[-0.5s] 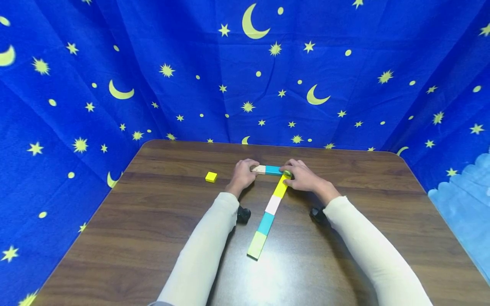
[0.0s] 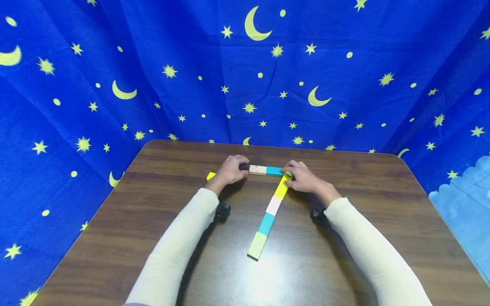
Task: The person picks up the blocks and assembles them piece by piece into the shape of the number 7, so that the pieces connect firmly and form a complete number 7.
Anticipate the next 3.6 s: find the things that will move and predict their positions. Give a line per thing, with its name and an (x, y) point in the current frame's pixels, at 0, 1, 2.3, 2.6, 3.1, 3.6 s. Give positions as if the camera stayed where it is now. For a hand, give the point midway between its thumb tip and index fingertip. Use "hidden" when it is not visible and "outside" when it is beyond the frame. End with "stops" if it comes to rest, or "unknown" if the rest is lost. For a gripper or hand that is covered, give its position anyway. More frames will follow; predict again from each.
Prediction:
small yellow block: (211, 177) (213, 178) (215, 177) (220, 172) (231, 169) (239, 168)
left hand: (246, 167) (213, 177) (215, 176) (220, 172) (230, 168) (239, 168)

